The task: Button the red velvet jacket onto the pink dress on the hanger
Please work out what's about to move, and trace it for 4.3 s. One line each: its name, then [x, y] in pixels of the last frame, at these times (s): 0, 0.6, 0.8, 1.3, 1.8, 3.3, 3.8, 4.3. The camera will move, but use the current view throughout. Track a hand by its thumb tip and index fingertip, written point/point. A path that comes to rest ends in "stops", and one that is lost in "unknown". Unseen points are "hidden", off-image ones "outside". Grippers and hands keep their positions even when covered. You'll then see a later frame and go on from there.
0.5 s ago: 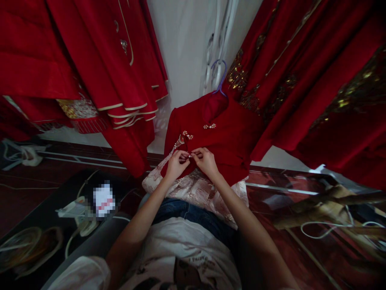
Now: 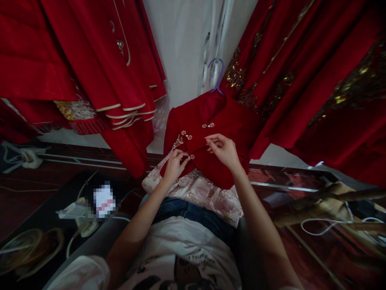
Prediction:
red velvet jacket: [207, 135] [208, 135] [208, 135] [209, 136] [209, 136] [211, 138] [214, 111] [213, 114]
left hand: [189, 159]/[189, 156] [190, 158]/[189, 156] [190, 158]/[188, 157] [186, 141]/[187, 135] [189, 138]/[190, 140] [211, 124]/[210, 124] unknown
right hand: [208, 140]/[206, 139] [208, 141]/[206, 140] [208, 141]/[206, 140] [210, 140]/[208, 139] [211, 140]/[209, 139] [214, 114]/[215, 110] [243, 109]/[249, 107] [247, 103]/[254, 112]

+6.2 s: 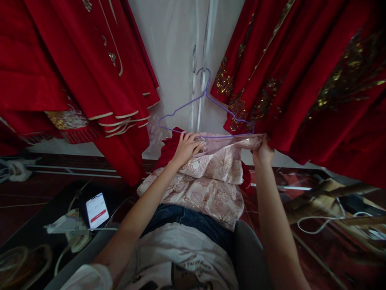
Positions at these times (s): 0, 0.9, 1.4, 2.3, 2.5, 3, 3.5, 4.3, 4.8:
red velvet jacket: [170, 147] [170, 147] [170, 147] [170, 147] [165, 151] [152, 145] [159, 141] [168, 137] [175, 132]
pink brocade dress: [200, 178] [202, 175] [197, 174] [199, 171] [198, 169] [198, 172] [199, 172] [198, 175] [198, 175]
left hand: [202, 146]/[202, 146] [197, 138]/[196, 140] [153, 131]/[155, 133] [164, 118]/[167, 123] [169, 142]/[167, 138] [158, 112]/[159, 117] [179, 81]/[181, 84] [189, 110]/[185, 103] [192, 114]/[184, 106]
right hand: [265, 135]/[263, 134] [235, 113]/[235, 116] [238, 110]/[240, 116] [235, 113]/[239, 119] [235, 113]/[239, 118] [236, 112]/[238, 117] [240, 109]/[242, 113] unknown

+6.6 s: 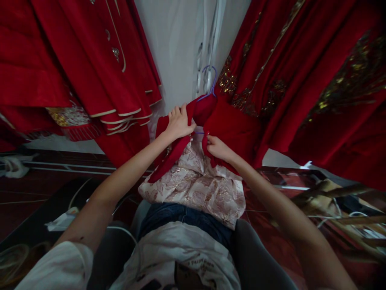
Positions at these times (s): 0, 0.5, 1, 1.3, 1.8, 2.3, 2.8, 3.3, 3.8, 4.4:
red velvet jacket: [211, 127] [207, 119] [206, 129] [206, 129] [206, 130] [205, 135] [205, 136] [204, 134] [206, 133] [205, 136]
left hand: [194, 126]/[188, 105] [181, 137]/[184, 128] [205, 130]/[205, 125] [203, 135]/[198, 129] [205, 135]/[202, 132] [205, 134]/[206, 134] [206, 137]/[206, 136] [203, 140]/[207, 136] [199, 142]/[201, 142] [231, 207]/[226, 197]
right hand: [207, 148]/[202, 146] [229, 138]/[229, 128] [211, 135]/[211, 128] [207, 136]/[208, 128] [209, 132]/[206, 127] [208, 132]/[207, 123] [208, 135]/[205, 125] [211, 152]/[212, 135] [202, 149]/[205, 141] [211, 139]/[207, 127]

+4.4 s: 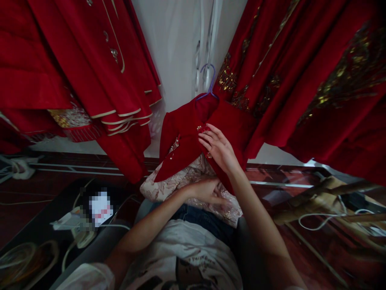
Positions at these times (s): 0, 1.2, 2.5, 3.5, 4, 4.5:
pink brocade dress: [193, 181] [195, 192] stops
left hand: [231, 205]/[226, 196] [181, 141]/[179, 138] [175, 163]/[174, 162] [186, 164]/[184, 158] [188, 163]/[187, 159] [188, 163]/[188, 160]
right hand: [209, 138]/[205, 125] [185, 140]/[187, 133] [199, 164]/[200, 157] [190, 162]/[191, 155] [191, 159]/[190, 155] [192, 157]/[190, 155]

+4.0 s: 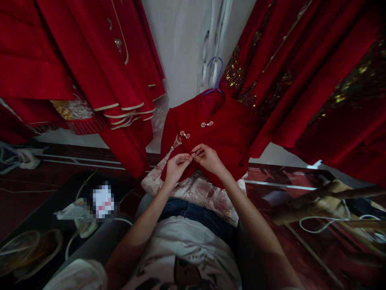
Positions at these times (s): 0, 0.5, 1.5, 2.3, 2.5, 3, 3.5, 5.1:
red velvet jacket: [207, 135] [207, 134] [207, 136] [207, 136] [208, 136] [208, 136] [208, 138] [214, 112]
left hand: [191, 160]/[190, 156] [191, 160]/[191, 157] [192, 163]/[192, 160] [194, 156]/[190, 151] [187, 140]/[187, 133] [190, 136]/[189, 137] [211, 125]/[211, 125] [187, 112]/[185, 114]
right hand: [194, 156]/[193, 152] [195, 155]/[193, 153] [216, 140]/[214, 138] [215, 141]/[214, 139] [216, 141]/[214, 140] [216, 143]/[213, 141] [218, 143]/[216, 141] [252, 102]/[253, 110]

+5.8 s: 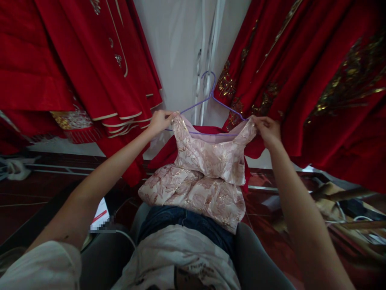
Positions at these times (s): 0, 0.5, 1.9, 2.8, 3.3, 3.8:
left hand: [176, 114]/[175, 119] [179, 140]/[177, 145] [202, 152]/[200, 154] [158, 126]/[160, 129] [153, 129]/[156, 133] [175, 110]/[175, 118]
right hand: [254, 119]/[254, 120] [243, 142]/[242, 142] [265, 131]/[264, 131] [246, 111]/[249, 117] [246, 110]/[248, 116] [242, 115]/[243, 120]

